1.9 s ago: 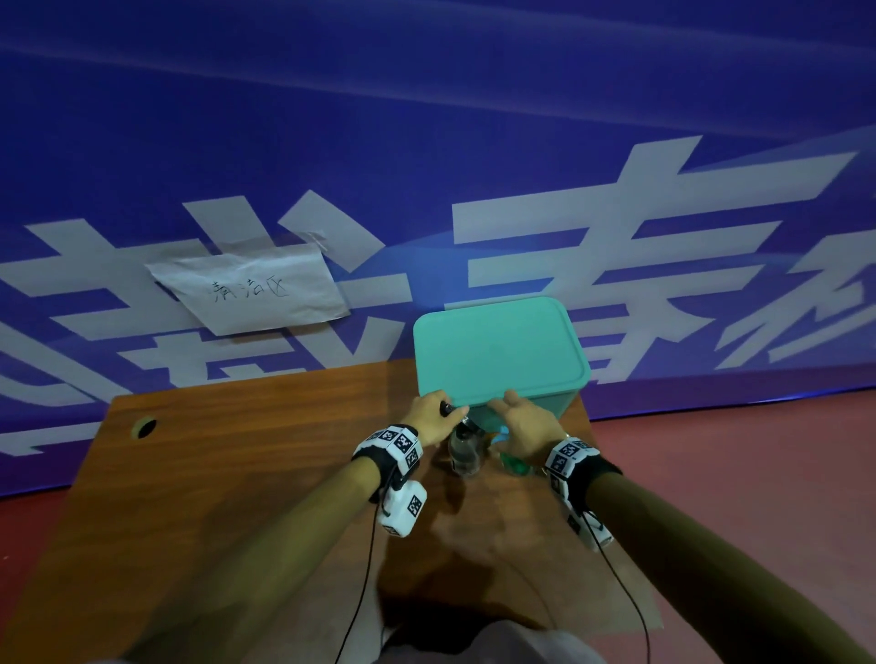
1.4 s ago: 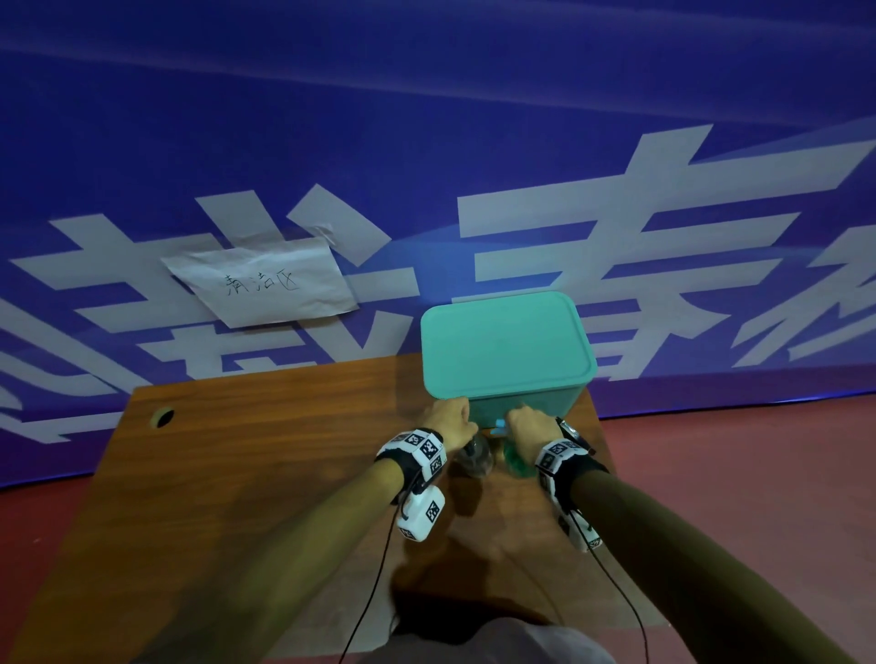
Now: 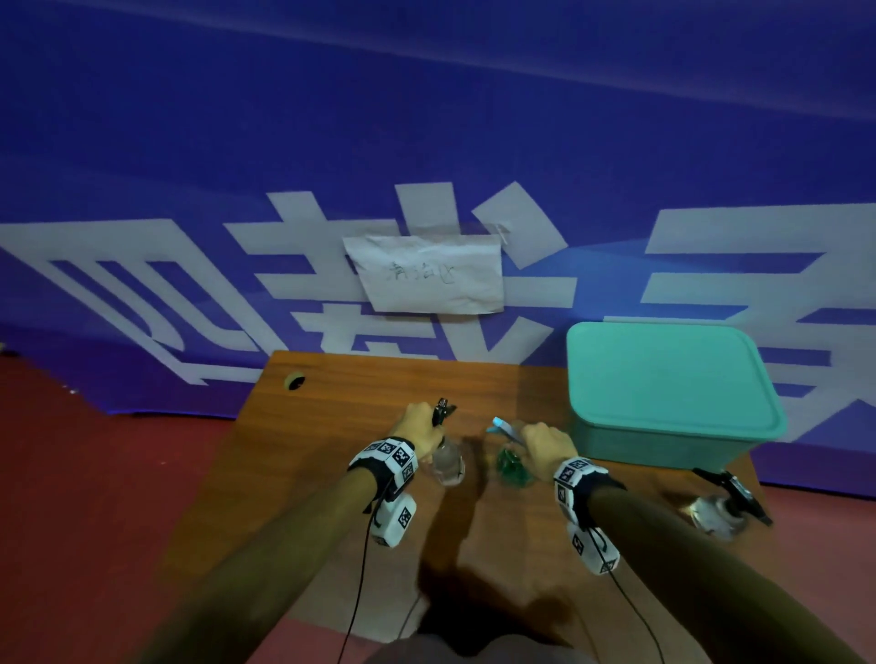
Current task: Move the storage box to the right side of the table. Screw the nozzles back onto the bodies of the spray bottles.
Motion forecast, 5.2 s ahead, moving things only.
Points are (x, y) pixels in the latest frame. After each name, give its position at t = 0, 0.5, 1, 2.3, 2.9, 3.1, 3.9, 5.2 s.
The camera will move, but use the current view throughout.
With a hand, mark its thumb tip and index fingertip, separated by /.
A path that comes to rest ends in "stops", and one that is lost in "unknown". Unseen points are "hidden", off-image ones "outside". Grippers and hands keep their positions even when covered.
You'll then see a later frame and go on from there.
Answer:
tall clear spray bottle with black nozzle: (446, 455) (386, 400) (401, 357) stops
green spray bottle with light blue nozzle: (511, 461) (470, 398) (454, 367) (441, 361) stops
small clear spray bottle with black nozzle: (720, 509) (720, 509) (720, 509) (720, 509) (720, 509) (720, 509) (636, 514) (474, 366)
left hand: (438, 428)/(435, 432) (371, 374)/(370, 379) (384, 327)/(380, 333) (393, 323)/(371, 317) (556, 389)/(561, 400) (615, 438)/(617, 449) (559, 474)/(563, 473) (472, 391)/(472, 362)
right hand: (508, 443)/(523, 442) (469, 383)/(474, 382) (454, 354)/(453, 352) (451, 354)/(453, 332) (622, 408)/(624, 403) (692, 458)/(707, 443) (645, 501)/(645, 490) (473, 349)/(476, 348)

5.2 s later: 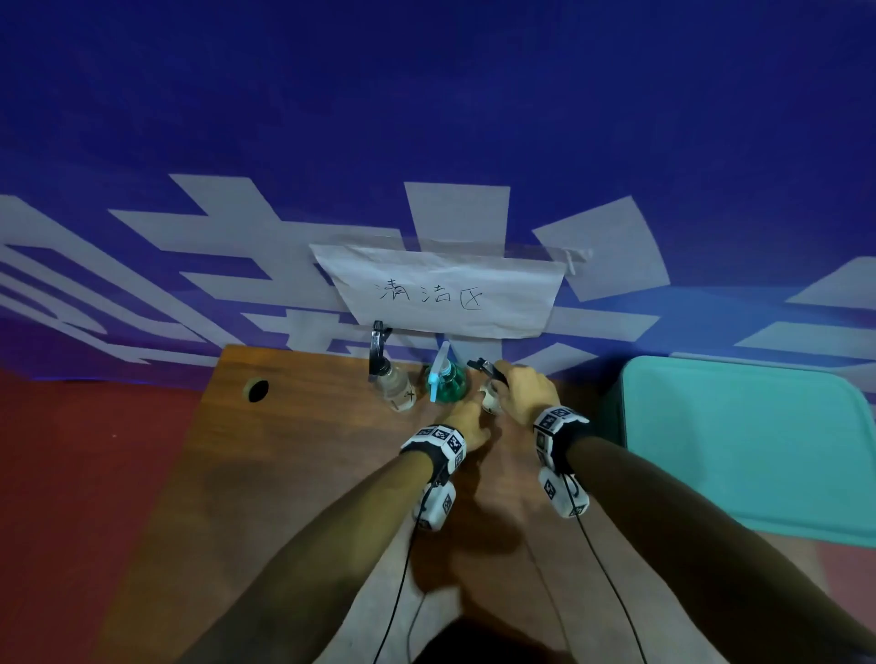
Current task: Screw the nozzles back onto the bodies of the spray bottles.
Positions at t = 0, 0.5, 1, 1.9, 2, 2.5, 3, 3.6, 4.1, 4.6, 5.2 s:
green spray bottle with light blue nozzle: (446, 379) (446, 379) (446, 379) (446, 379) (446, 379) (446, 379) (446, 379) (445, 379) (448, 397) (446, 406) (442, 409)
small clear spray bottle with black nozzle: (490, 392) (496, 387) (494, 386) (494, 383) (494, 383) (495, 383) (488, 388) (477, 373) stops
left hand: (490, 433)/(488, 388) (493, 406)/(486, 385) (493, 389)/(497, 399) (495, 398)/(494, 393) (495, 396)/(492, 392) (495, 400)/(488, 394) (461, 440)/(462, 419) (441, 403)/(440, 367) (447, 420)/(447, 381) (455, 427)/(448, 386) (459, 425)/(450, 389)
right hand: (495, 383)/(498, 379) (499, 383)/(498, 358) (497, 392)/(496, 373) (501, 392)/(502, 364) (501, 394)/(502, 364) (498, 391)/(502, 364) (494, 378)/(506, 364) (449, 387)/(447, 354) (446, 402)/(454, 390) (451, 407)/(457, 389) (439, 399)/(448, 391)

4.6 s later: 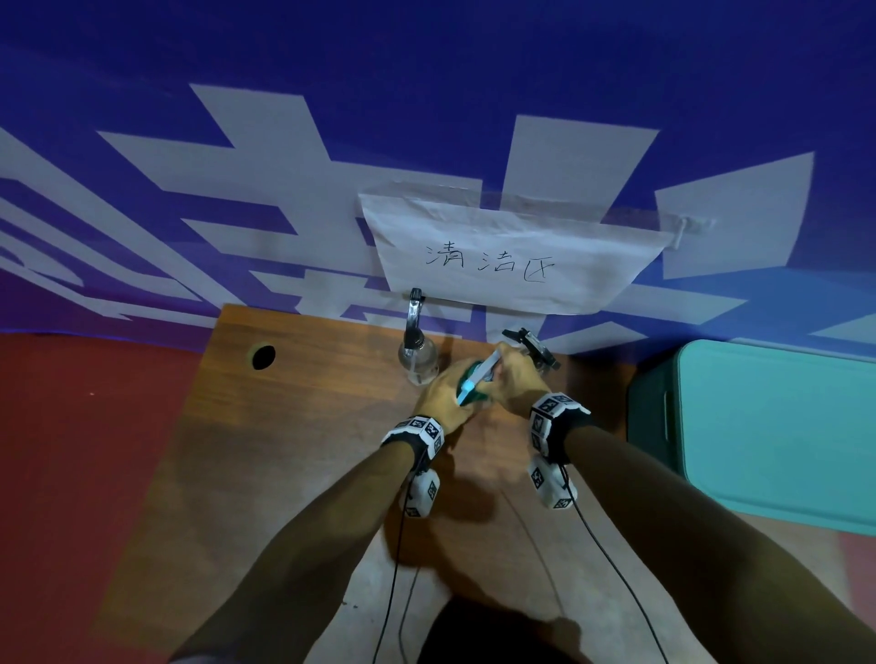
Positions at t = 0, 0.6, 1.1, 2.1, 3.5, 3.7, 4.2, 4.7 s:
left hand: (488, 406)/(480, 362) (492, 404)/(482, 364) (488, 394)/(482, 362) (486, 394)/(481, 366) (426, 382)/(388, 358) (440, 382)/(404, 348) (437, 375)/(421, 358) (435, 376)/(421, 366)
right hand: (485, 385)/(491, 365) (473, 376)/(482, 368) (479, 369)/(481, 359) (478, 372)/(481, 356) (487, 368)/(489, 354) (493, 364)/(490, 350) (499, 355)/(487, 341) (421, 349)/(426, 323)

